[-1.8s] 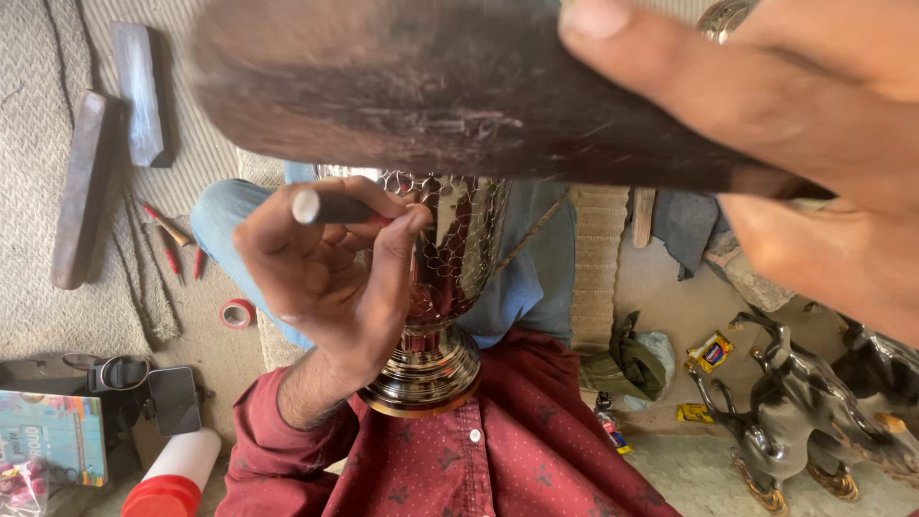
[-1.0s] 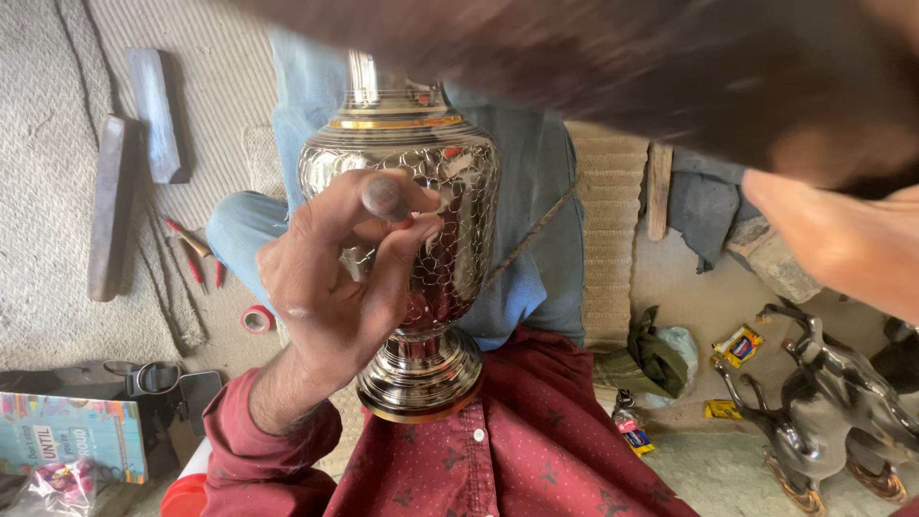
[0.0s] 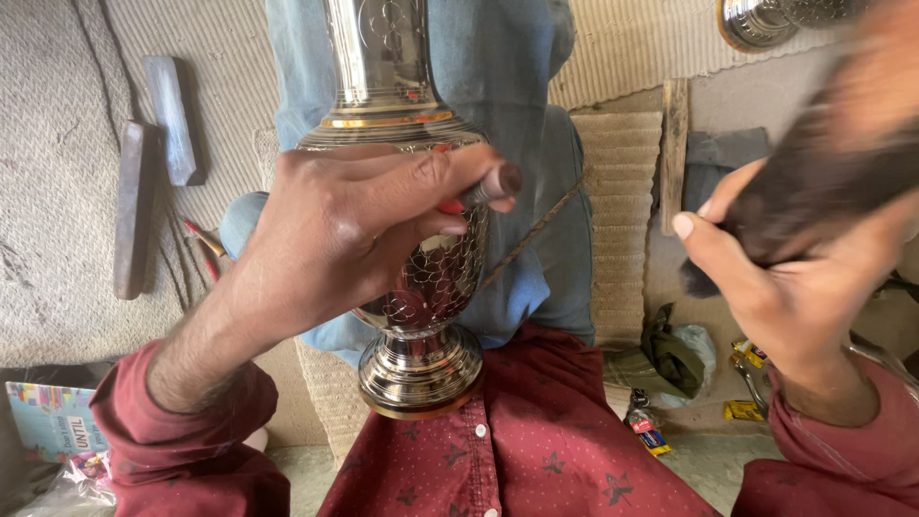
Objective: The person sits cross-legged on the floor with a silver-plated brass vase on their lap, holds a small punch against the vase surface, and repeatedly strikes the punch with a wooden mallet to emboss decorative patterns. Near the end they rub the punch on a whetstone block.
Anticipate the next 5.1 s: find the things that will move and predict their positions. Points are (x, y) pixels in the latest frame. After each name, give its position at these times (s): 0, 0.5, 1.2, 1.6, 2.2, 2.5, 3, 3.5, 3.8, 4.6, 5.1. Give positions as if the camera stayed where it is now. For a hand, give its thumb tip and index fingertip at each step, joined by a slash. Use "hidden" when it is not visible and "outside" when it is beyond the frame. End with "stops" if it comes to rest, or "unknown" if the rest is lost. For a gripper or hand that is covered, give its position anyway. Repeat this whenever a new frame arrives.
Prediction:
dark wooden mallet: (818, 165) (652, 80) (523, 127) (676, 141) (620, 236) (638, 249) (621, 191) (769, 284) (707, 167) (608, 156) (650, 127)
metal punch with red band: (478, 192) (400, 176) (399, 201) (485, 183) (506, 227) (471, 159) (507, 162) (517, 198) (518, 181) (485, 177) (407, 164)
left hand: (445, 212)/(493, 158) (412, 199)/(407, 149) (414, 196)/(378, 165) (468, 211)/(494, 147) (461, 248)/(543, 205) (476, 197)/(513, 140) (483, 193)/(536, 122) (488, 219)/(566, 174) (478, 205)/(544, 146) (459, 190)/(513, 133) (432, 173)/(392, 120)
right hand: (694, 219)/(845, 125) (685, 185)/(676, 49) (679, 177)/(651, 53) (674, 224)/(706, 129) (639, 264)/(693, 241) (591, 277)/(637, 247) (532, 291)/(567, 269) (639, 269)/(765, 250) (638, 237)/(720, 170) (657, 224)/(702, 140) (672, 195)/(735, 122)

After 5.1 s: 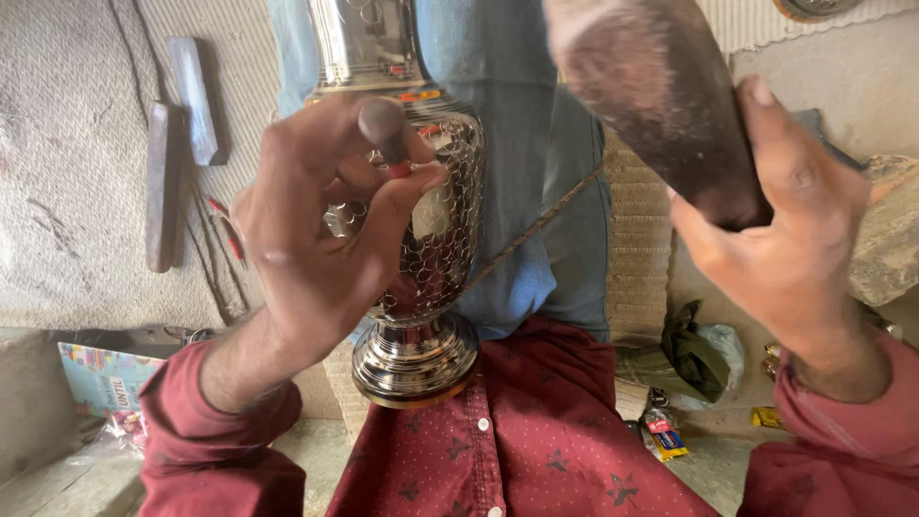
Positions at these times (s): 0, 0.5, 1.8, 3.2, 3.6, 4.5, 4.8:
dark wooden mallet: (672, 108) (687, 73) (702, 246) (634, 196) (762, 191) (710, 182) (829, 98)
metal punch with red band: (391, 146) (417, 140) (526, 216) (527, 174) (537, 185) (309, 155) (313, 143)
left hand: (421, 156)/(370, 99) (431, 166)/(404, 127) (498, 224)/(576, 215) (486, 188)/(568, 144) (505, 205)/(583, 162) (361, 176)/(275, 126) (382, 158)/(266, 123)
right hand: (696, 184)/(769, 101) (708, 157)/(668, 64) (603, 270)/(667, 242) (623, 263)/(736, 202) (618, 260)/(728, 202) (582, 290)/(632, 230) (642, 269)/(709, 211)

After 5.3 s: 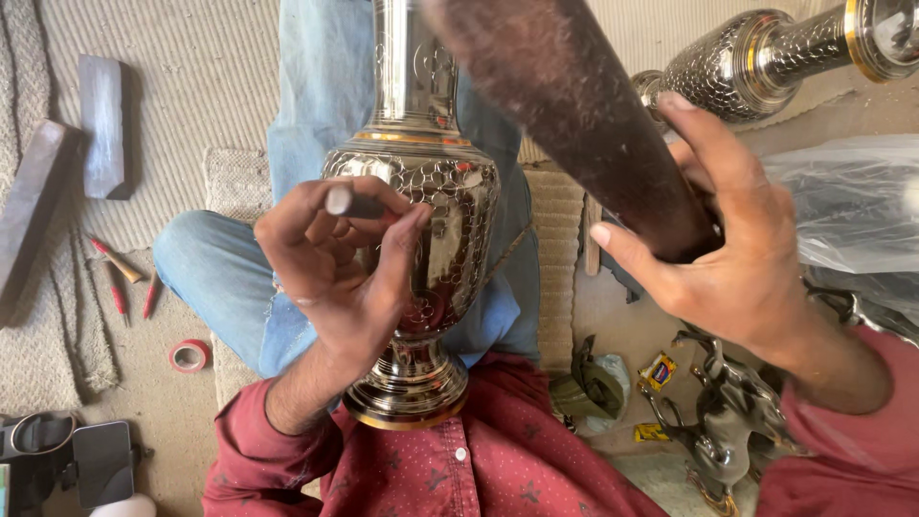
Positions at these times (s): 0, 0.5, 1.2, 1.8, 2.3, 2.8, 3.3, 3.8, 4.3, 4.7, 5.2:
dark wooden mallet: (582, 115) (320, 157) (573, 143) (616, 213) (661, 223) (788, 124) (512, 157) (487, 122) (590, 148) (601, 156) (684, 196)
metal punch with red band: (362, 207) (394, 201) (439, 193) (512, 216) (484, 200) (427, 179) (405, 223) (387, 216) (441, 199) (465, 198) (502, 224)
left hand: (410, 215)/(327, 195) (400, 242)/(292, 209) (450, 209)/(429, 142) (478, 241)/(551, 176) (479, 223)/(519, 163) (432, 205)/(423, 135) (415, 223)/(364, 195) (418, 232)/(359, 213) (440, 220)/(426, 165) (458, 222)/(475, 163) (463, 240)/(522, 192)
right hand: (602, 239)/(662, 112) (666, 226)/(560, 132) (696, 204)/(676, 78) (640, 277)/(673, 216) (609, 291)/(679, 231) (677, 207)/(721, 89) (680, 179)/(586, 77) (710, 169)/(576, 73) (697, 207)/(700, 101) (689, 235)/(718, 113) (655, 280)/(702, 202)

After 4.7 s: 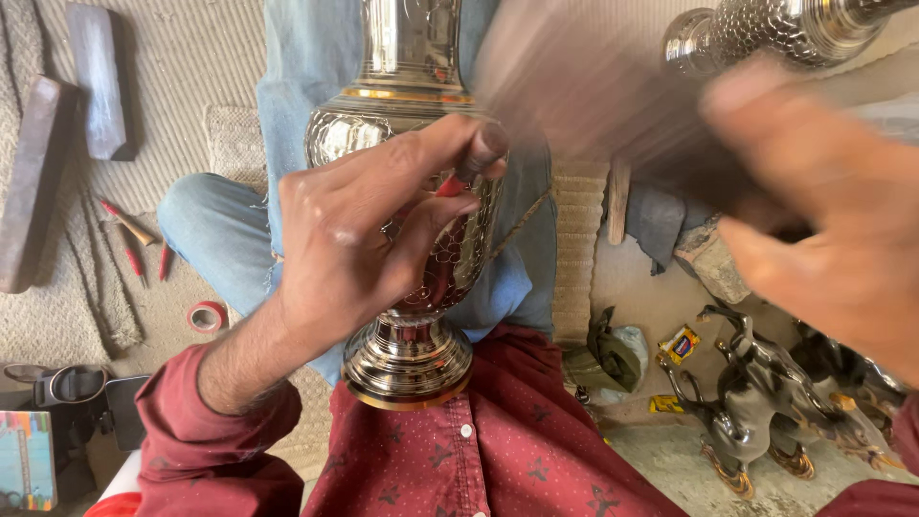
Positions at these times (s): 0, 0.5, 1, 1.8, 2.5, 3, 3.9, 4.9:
dark wooden mallet: (632, 115) (728, 163) (679, 320) (847, 318) (809, 35) (538, 105) (670, 139) (698, 109)
metal punch with red band: (468, 167) (510, 197) (378, 108) (517, 186) (417, 148) (400, 194) (493, 172) (485, 168)
left hand: (462, 193)/(477, 126) (467, 214)/(532, 161) (413, 142)/(382, 38) (469, 208)/(555, 144) (431, 173)/(391, 96) (423, 192)/(363, 155) (485, 204)/(512, 115) (453, 195)/(478, 114)
right hand: (730, 209)/(784, 61) (685, 256)/(749, 170) (525, 299)/(649, 261) (720, 283)/outside (752, 158)/(752, 64) (775, 163)/(704, 101) (711, 224)/(793, 121) (725, 203)/(805, 71)

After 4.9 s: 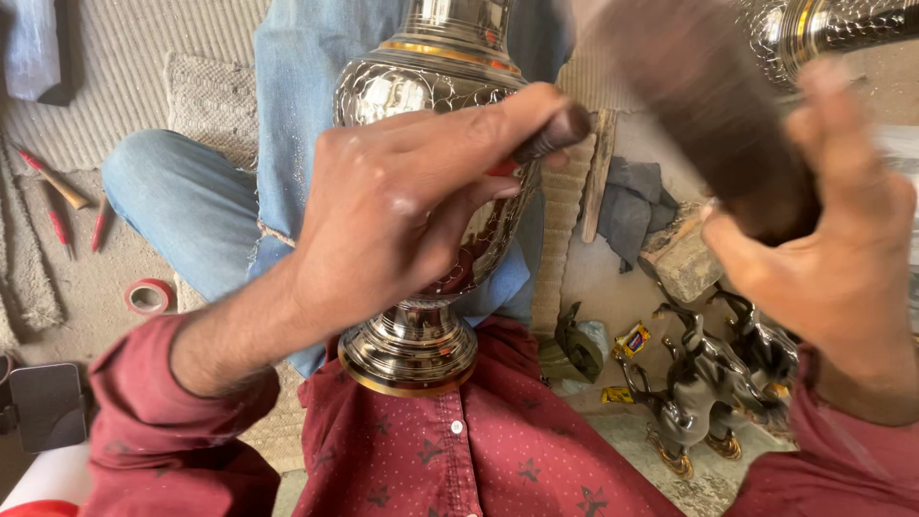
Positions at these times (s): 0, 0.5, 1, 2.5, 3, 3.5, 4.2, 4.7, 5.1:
dark wooden mallet: (711, 115) (748, 67) (884, 122) (789, 314) (827, 171) (758, 75) (518, 179) (492, 164) (729, 50)
metal punch with red band: (531, 148) (443, 147) (495, 147) (563, 257) (525, 176) (434, 171) hidden hidden (430, 155)
left hand: (486, 174)/(542, 89) (457, 172)/(432, 106) (488, 178)/(495, 104) (490, 242)/(625, 241) (470, 199)/(547, 134) (443, 190)/(430, 135) (428, 238)/(306, 203) (433, 210)/(358, 178) (454, 186)/(428, 114)
right hand: (721, 206)/(819, 89) (730, 159)/(756, 9) (751, 208)/(850, 93) (636, 290)/(740, 282) (704, 240)/(777, 194) (745, 168)/(764, 97) (826, 221)/(586, 142) (778, 202)/(557, 53) (789, 198)/(848, 41)

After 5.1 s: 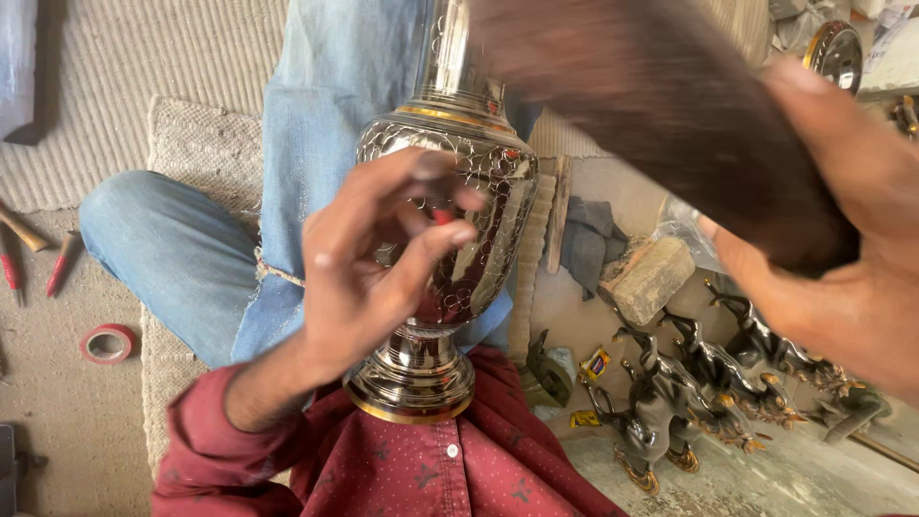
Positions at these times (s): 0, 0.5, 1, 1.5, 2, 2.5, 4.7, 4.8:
dark wooden mallet: (675, 122) (800, 326) (782, 164) (557, 169) (647, 130) hidden hidden hidden
metal punch with red band: (437, 198) (541, 271) (499, 228) (429, 233) (319, 303) hidden hidden hidden
silver-plated embossed vase: (451, 208) (451, 208) (451, 208) (451, 208) (451, 208) (451, 208) (707, 234) (725, 213)
left hand: (456, 225)/(436, 164) (508, 291)/(590, 248) (472, 241)/(527, 187) (442, 236)/(423, 196) (326, 311)/(318, 281) outside unknown
right hand: (727, 233)/(759, 122) (680, 309)/(813, 280) (693, 268)/(766, 210) (677, 205)/(626, 109) (600, 186)/(689, 102) (503, 274)/(537, 230) outside/(808, 83) outside/(892, 92)

